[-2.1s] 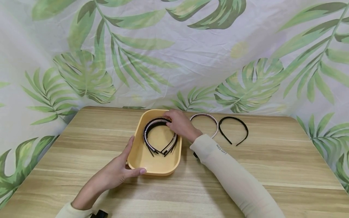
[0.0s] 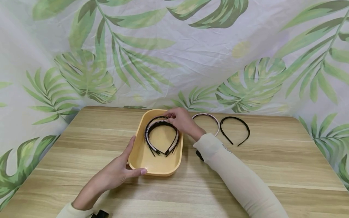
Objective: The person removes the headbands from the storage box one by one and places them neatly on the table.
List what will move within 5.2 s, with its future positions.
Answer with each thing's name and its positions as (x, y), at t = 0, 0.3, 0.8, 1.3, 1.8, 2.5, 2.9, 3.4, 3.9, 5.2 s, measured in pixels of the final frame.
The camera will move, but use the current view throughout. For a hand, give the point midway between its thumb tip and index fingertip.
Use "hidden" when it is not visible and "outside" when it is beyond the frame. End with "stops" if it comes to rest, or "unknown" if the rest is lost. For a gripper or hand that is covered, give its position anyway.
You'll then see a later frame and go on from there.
black toothed headband with sparkly decoration: (160, 117) (161, 115) (162, 112) (167, 110) (178, 108) (198, 107) (206, 109) (222, 111) (236, 113) (259, 118)
right hand: (159, 118) (160, 116) (162, 114) (166, 112) (179, 109) (198, 109) (207, 110) (222, 112) (236, 114) (257, 118)

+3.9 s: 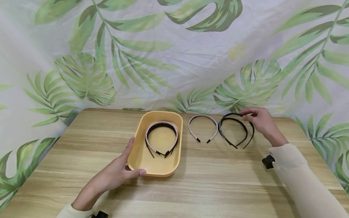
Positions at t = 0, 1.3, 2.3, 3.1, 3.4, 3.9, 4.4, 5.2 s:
black toothed headband with sparkly decoration: (234, 114) (256, 118) (260, 121) stops
right hand: (233, 114) (254, 119) (260, 122) stops

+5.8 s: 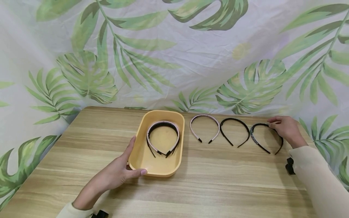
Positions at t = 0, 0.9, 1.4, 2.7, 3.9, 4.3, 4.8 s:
right hand: (261, 122) (250, 115) (242, 114) (197, 119) (168, 123) (164, 122) (162, 120)

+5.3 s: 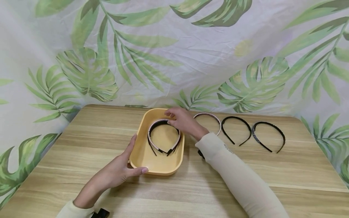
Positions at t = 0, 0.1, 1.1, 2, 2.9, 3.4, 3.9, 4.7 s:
pink headband with black teeth: (164, 120) (164, 120) (164, 119) (163, 120) (163, 119) (163, 119) (163, 117) (164, 113)

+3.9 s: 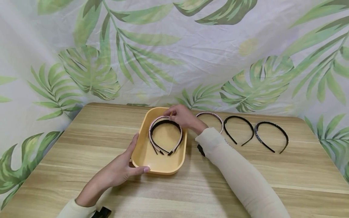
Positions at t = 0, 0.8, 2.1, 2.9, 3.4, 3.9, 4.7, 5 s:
pink headband with black teeth: (165, 116) (166, 112) (191, 115) (208, 122) (211, 129) (209, 137) (209, 141) (208, 142)
right hand: (160, 117) (163, 113) (189, 116) (205, 123) (209, 130) (207, 137) (206, 142) (205, 142)

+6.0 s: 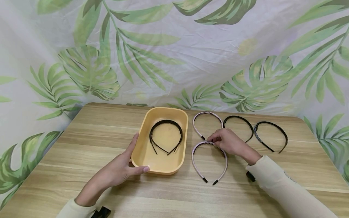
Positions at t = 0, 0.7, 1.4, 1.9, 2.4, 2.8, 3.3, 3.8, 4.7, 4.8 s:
right hand: (203, 142) (204, 141) (204, 138) (200, 136) (195, 133) (190, 130) (179, 125) (167, 121) (159, 118) (159, 118)

